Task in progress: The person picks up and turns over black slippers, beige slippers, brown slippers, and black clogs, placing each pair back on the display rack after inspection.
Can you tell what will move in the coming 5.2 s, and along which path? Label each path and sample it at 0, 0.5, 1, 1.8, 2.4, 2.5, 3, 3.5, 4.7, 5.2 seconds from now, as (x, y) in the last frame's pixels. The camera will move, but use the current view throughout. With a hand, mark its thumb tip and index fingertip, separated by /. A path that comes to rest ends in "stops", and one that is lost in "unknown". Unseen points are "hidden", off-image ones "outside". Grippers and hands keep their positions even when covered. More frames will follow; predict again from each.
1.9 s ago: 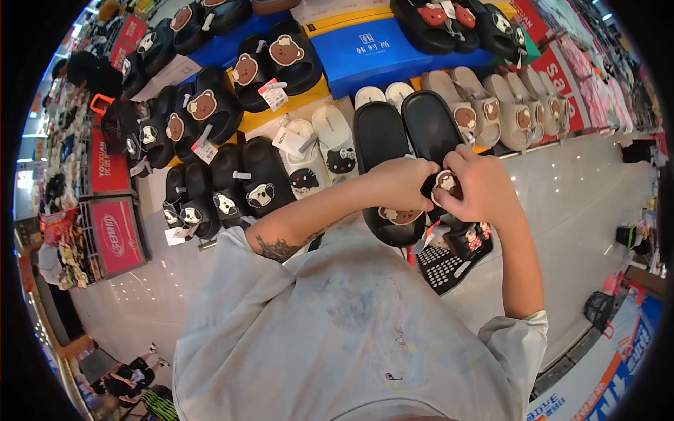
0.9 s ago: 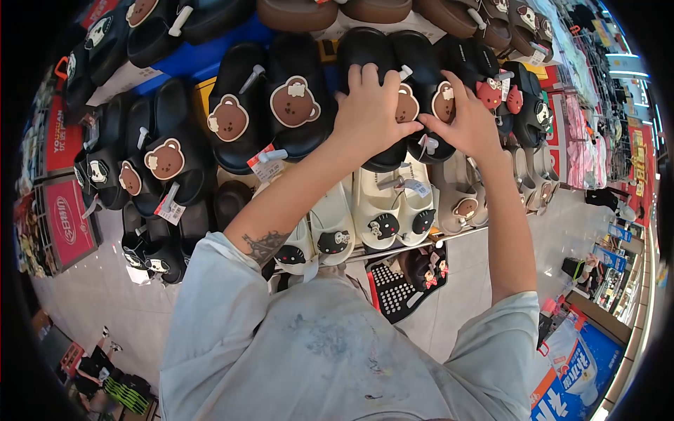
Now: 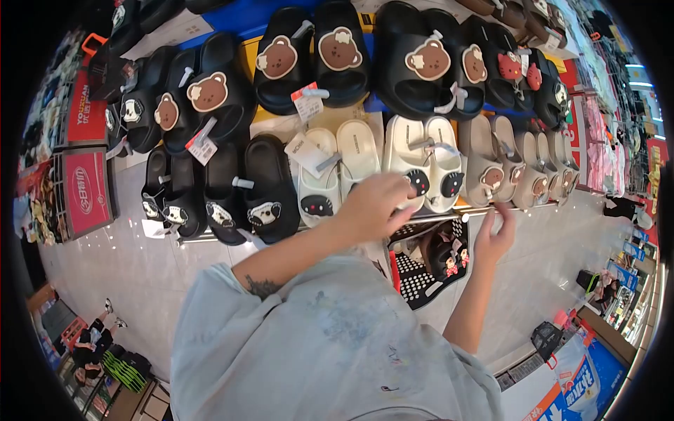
black shopping basket with red handle: (430, 261) (429, 261) (428, 262) (471, 252) (492, 252) (494, 252) (519, 247) stops
beige bear slippers pair: (491, 160) (491, 160) (491, 160) (491, 160) (491, 160) (491, 160) (490, 165) (481, 156) (512, 206) (504, 218)
left hand: (413, 213)/(408, 199) (406, 301)/(410, 293) (399, 311)/(388, 301) (453, 295)/(445, 288) (483, 246)/(481, 240) (494, 223)/(491, 218) (492, 177)/(494, 155) (489, 171)/(494, 154) (505, 243)/(496, 237) (494, 257)/(488, 251)
right hand: (490, 209)/(502, 200) (399, 308)/(397, 309) (406, 321)/(399, 323) (453, 300)/(446, 303) (478, 285)/(472, 285) (478, 281)/(472, 281) (496, 230)/(498, 221) (502, 182)/(511, 153) (523, 225)/(539, 211) (513, 239)/(529, 226)

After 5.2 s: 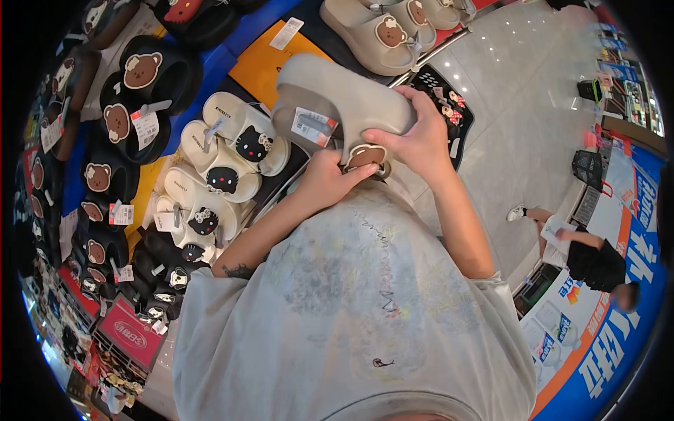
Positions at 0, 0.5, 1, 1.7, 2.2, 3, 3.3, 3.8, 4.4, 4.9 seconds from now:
beige bear slippers pair: (345, 116) (369, 118) (377, 97) (385, 93) (375, 100) (378, 102) (376, 105) (374, 104) (370, 102) (367, 106)
left hand: (371, 171)/(366, 165) (367, 121)/(377, 119) (361, 91)/(382, 89) (339, 93)/(374, 91) (311, 94)/(350, 85) (312, 90)/(358, 89) (333, 99)/(362, 92) (391, 170)/(389, 153) (400, 181)/(380, 156) (392, 177)/(379, 158)
right hand: (368, 135)/(396, 93) (411, 119)/(421, 97) (415, 122)/(452, 89) (410, 149)/(447, 111) (406, 182)/(430, 142) (409, 179)/(429, 136) (452, 175)/(453, 125) (439, 148)/(465, 120) (457, 157)/(464, 121) (452, 170)/(457, 132)

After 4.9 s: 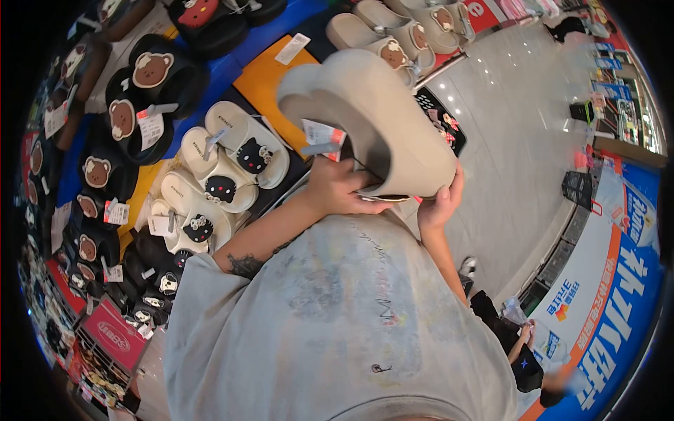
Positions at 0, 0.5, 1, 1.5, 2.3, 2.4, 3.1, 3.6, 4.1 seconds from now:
beige bear slippers pair: (366, 126) (385, 138) (376, 132) (369, 114) (340, 145) (341, 142) (358, 113) (341, 111) (312, 105)
left hand: (387, 195)/(376, 176) (370, 195)/(366, 191) (381, 193)/(369, 180) (389, 120)/(362, 125) (286, 121)/(335, 106) (280, 121)/(330, 107) (297, 89)/(346, 84) (379, 155)/(357, 141) (336, 109)/(318, 73)
right hand: (445, 190)/(450, 154) (407, 171)/(430, 132) (420, 165)/(437, 129) (453, 158)/(438, 129) (442, 153)/(409, 136) (443, 153)/(411, 134) (413, 154)/(399, 145) (388, 147)/(373, 113) (351, 105)/(347, 83)

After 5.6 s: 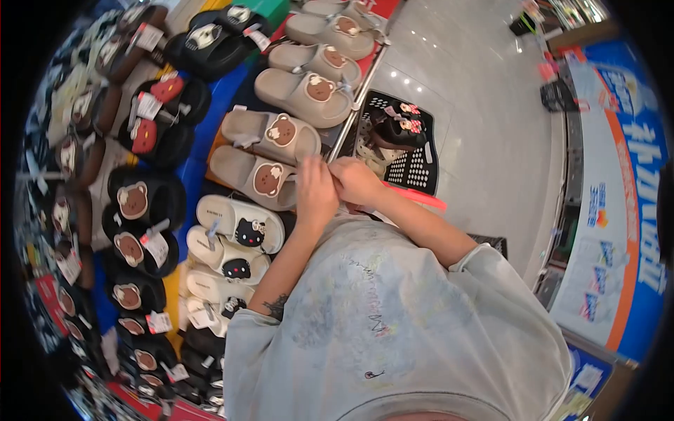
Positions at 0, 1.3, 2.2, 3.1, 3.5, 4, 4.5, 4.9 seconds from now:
black shopping basket with red handle: (398, 142) (438, 132) (440, 84) (444, 36) (430, 36) (407, 39) outside outside
left hand: (337, 181)/(324, 160) (391, 164)/(385, 169) (399, 131)/(393, 135) (427, 81)/(422, 91) (422, 86)/(415, 89) (322, 78)/(298, 71) (328, 73)/(314, 89) (328, 69)/(313, 92)
right hand: (333, 177)/(325, 162) (420, 191)/(421, 190) (432, 143)/(433, 143) (447, 94)/(448, 94) (447, 83)/(446, 82) (447, 80)/(439, 63) (367, 82)/(359, 71) (343, 72)/(347, 73)

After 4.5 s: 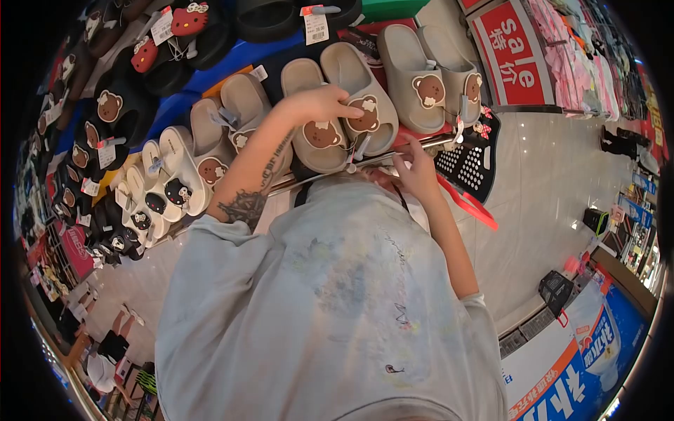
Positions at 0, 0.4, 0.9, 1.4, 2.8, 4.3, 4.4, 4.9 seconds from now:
beige bear slippers pair: (339, 105) (337, 106) (355, 115) (372, 118) (377, 128) (382, 133) (383, 133) (387, 145)
left hand: (359, 118)/(338, 116) (364, 114)/(335, 117) (386, 164)/(354, 163) (386, 108)/(388, 121) (360, 125)/(379, 126) (404, 191)/(391, 181) (404, 190)/(393, 182) (404, 172)/(407, 170)
right hand: (392, 156)/(402, 137) (385, 124)/(398, 121) (402, 136)/(419, 124) (451, 159)/(473, 131) (422, 163)/(437, 150) (413, 155)/(462, 126) (414, 156)/(460, 127) (436, 157)/(451, 145)

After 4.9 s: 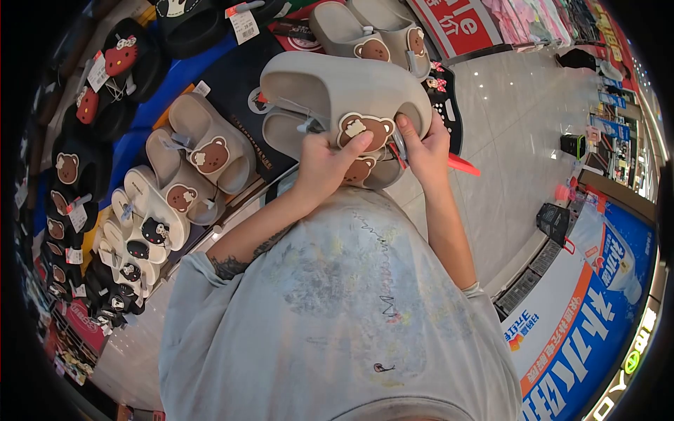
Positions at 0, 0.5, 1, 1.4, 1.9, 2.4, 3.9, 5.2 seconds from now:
beige bear slippers pair: (345, 119) (334, 111) (336, 117) (334, 110) (336, 104) (342, 87) (330, 105) (330, 101)
left hand: (370, 139)/(372, 137) (352, 115)/(357, 117) (338, 112)/(351, 115) (328, 99)/(345, 106) (306, 100)/(338, 94) (268, 91)/(312, 75) (259, 121)/(300, 102) (365, 154)/(364, 140)
right hand: (398, 117)/(410, 101) (384, 128)/(417, 98) (393, 105)/(410, 83) (400, 110)/(414, 90) (388, 126)/(397, 114) (356, 162)/(374, 119) (364, 172)/(405, 113) (425, 151)/(458, 106)

